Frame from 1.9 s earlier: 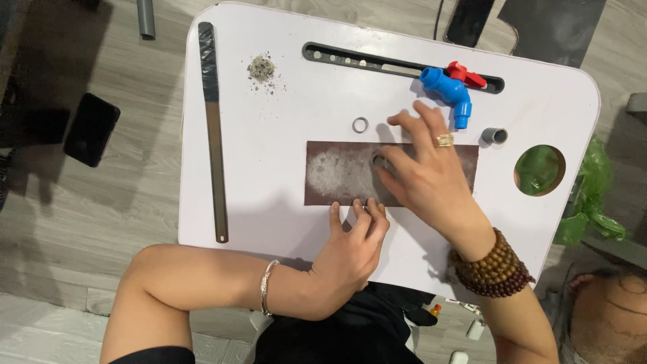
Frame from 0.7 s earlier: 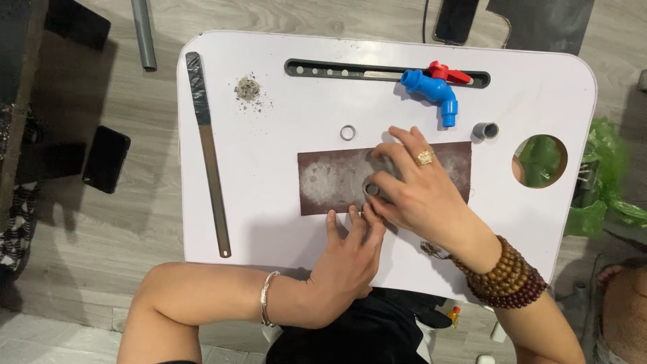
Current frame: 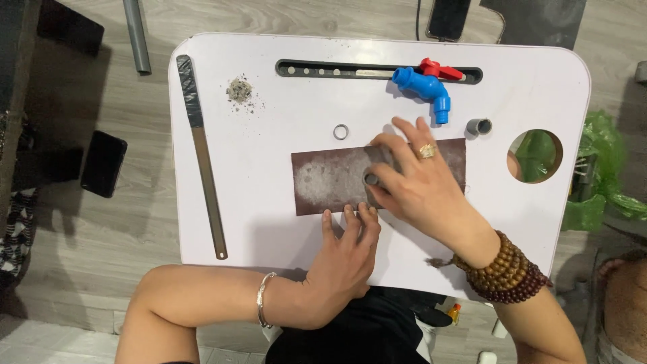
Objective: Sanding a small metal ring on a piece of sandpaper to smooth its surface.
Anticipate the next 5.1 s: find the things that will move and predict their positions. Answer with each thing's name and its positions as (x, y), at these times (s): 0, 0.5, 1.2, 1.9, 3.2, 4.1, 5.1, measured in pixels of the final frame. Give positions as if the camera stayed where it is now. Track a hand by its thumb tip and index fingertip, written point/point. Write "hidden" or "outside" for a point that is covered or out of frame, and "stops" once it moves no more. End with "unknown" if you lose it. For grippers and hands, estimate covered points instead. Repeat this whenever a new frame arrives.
small gray ring: (371, 179) (363, 166) (362, 162) (368, 178) (374, 182) (373, 171) (374, 179)
left hand: (360, 268)/(365, 216) (363, 271)/(363, 221) (365, 269)/(367, 217) (363, 268)/(363, 225) (365, 254)/(367, 222) (364, 257)/(363, 220) (364, 260)/(362, 222)
right hand: (371, 183)/(376, 169) (365, 175)/(369, 162) (366, 171)/(369, 156) (370, 189)/(371, 175) stops

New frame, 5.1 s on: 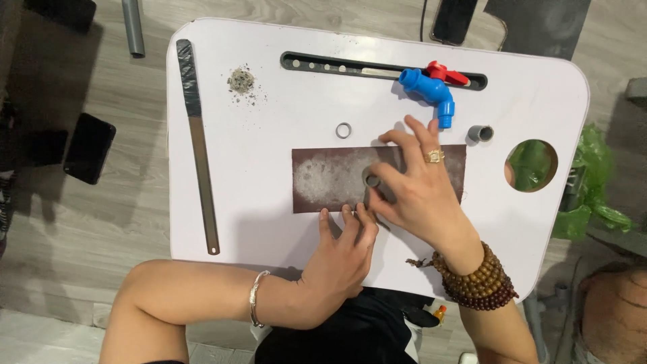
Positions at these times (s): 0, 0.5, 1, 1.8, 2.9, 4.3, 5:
small gray ring: (372, 181) (359, 175) (367, 182) (357, 176) (374, 174) (373, 173) (368, 173)

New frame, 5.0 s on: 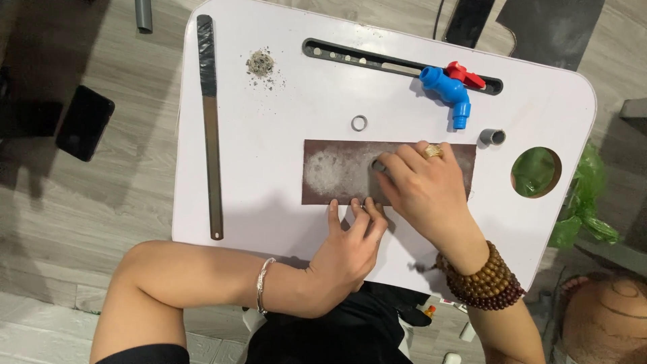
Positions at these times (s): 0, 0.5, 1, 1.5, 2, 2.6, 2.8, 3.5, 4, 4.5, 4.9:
small gray ring: (378, 166) (382, 185) (389, 182) (417, 191) (406, 191) (375, 172) (374, 172) (379, 182) (369, 181) (380, 164) (387, 172)
right hand: (381, 177)/(383, 163) (378, 191)/(383, 175) (389, 197)/(392, 176) (428, 201)/(417, 166) (410, 204)/(410, 174) (377, 189)/(374, 171) (379, 185)/(376, 164) (378, 190)/(377, 175) (371, 188)/(368, 175) (379, 176)/(380, 162) (383, 183)/(383, 169)

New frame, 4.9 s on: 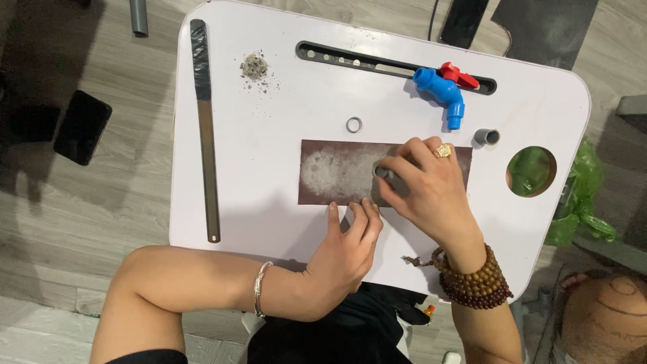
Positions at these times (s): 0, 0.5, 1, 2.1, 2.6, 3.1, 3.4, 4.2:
small gray ring: (381, 171) (360, 176) (379, 169) (375, 182) (359, 174) (374, 185) (376, 176) (360, 178)
right hand: (377, 182)/(377, 168) (363, 185)/(363, 173) (375, 180)/(378, 168) (369, 186)/(374, 174) (361, 180)/(365, 168) (368, 188)/(374, 176) (370, 182)/(376, 170) (361, 182)/(367, 172)

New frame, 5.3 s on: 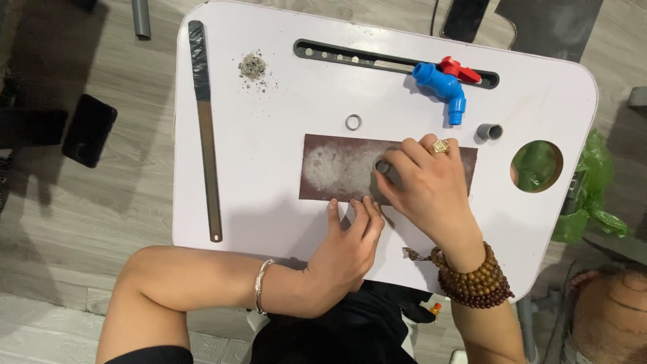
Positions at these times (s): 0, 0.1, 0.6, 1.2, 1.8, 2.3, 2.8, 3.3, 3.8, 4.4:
small gray ring: (382, 166) (372, 183) (364, 169) (359, 176) (376, 184) (363, 165) (381, 178) (365, 172) (384, 173) (373, 163)
left hand: (357, 256)/(364, 212) (356, 256)/(357, 219) (356, 254)/(354, 222) (357, 255)/(356, 223) (356, 254)/(358, 220) (355, 253)/(357, 217) (354, 262)/(357, 218) (353, 265)/(356, 221) (352, 266)/(360, 216) (351, 267)/(359, 215)
right hand: (376, 175)/(383, 164) (367, 185)/(372, 172) (366, 176)/(367, 164) (361, 180)/(364, 167) (372, 189)/(374, 174) (366, 171)/(368, 159) (377, 184)/(380, 172) (366, 180)/(370, 169) (379, 182)/(383, 168) (373, 175)/(375, 160)

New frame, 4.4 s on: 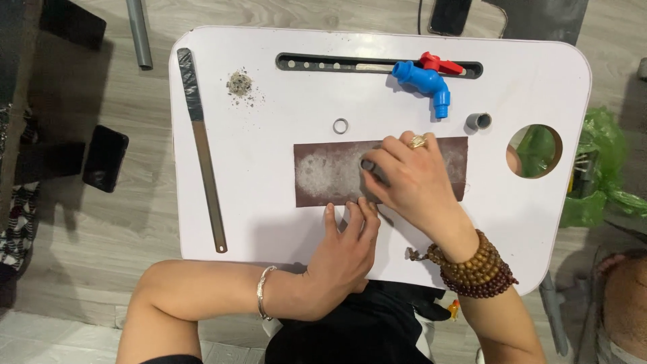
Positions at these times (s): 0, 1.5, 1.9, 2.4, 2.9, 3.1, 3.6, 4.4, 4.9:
small gray ring: (367, 164) (352, 167) (355, 180) (363, 170) (350, 182) (362, 168) (355, 180) (368, 179) (356, 158)
left hand: (357, 269)/(361, 216) (360, 260)/(358, 223) (359, 262)/(357, 224) (360, 258)/(357, 224) (358, 257)/(355, 222) (357, 257)/(357, 217) (357, 263)/(350, 228) (356, 271)/(356, 222) (360, 271)/(361, 218)
right hand: (369, 175)/(369, 161) (356, 174)/(354, 162) (356, 187)/(357, 172) (359, 179)/(361, 164) (352, 186)/(351, 173) (360, 175)/(362, 163) (358, 185)/(357, 172) (367, 182)/(367, 168) (360, 168)/(358, 154)

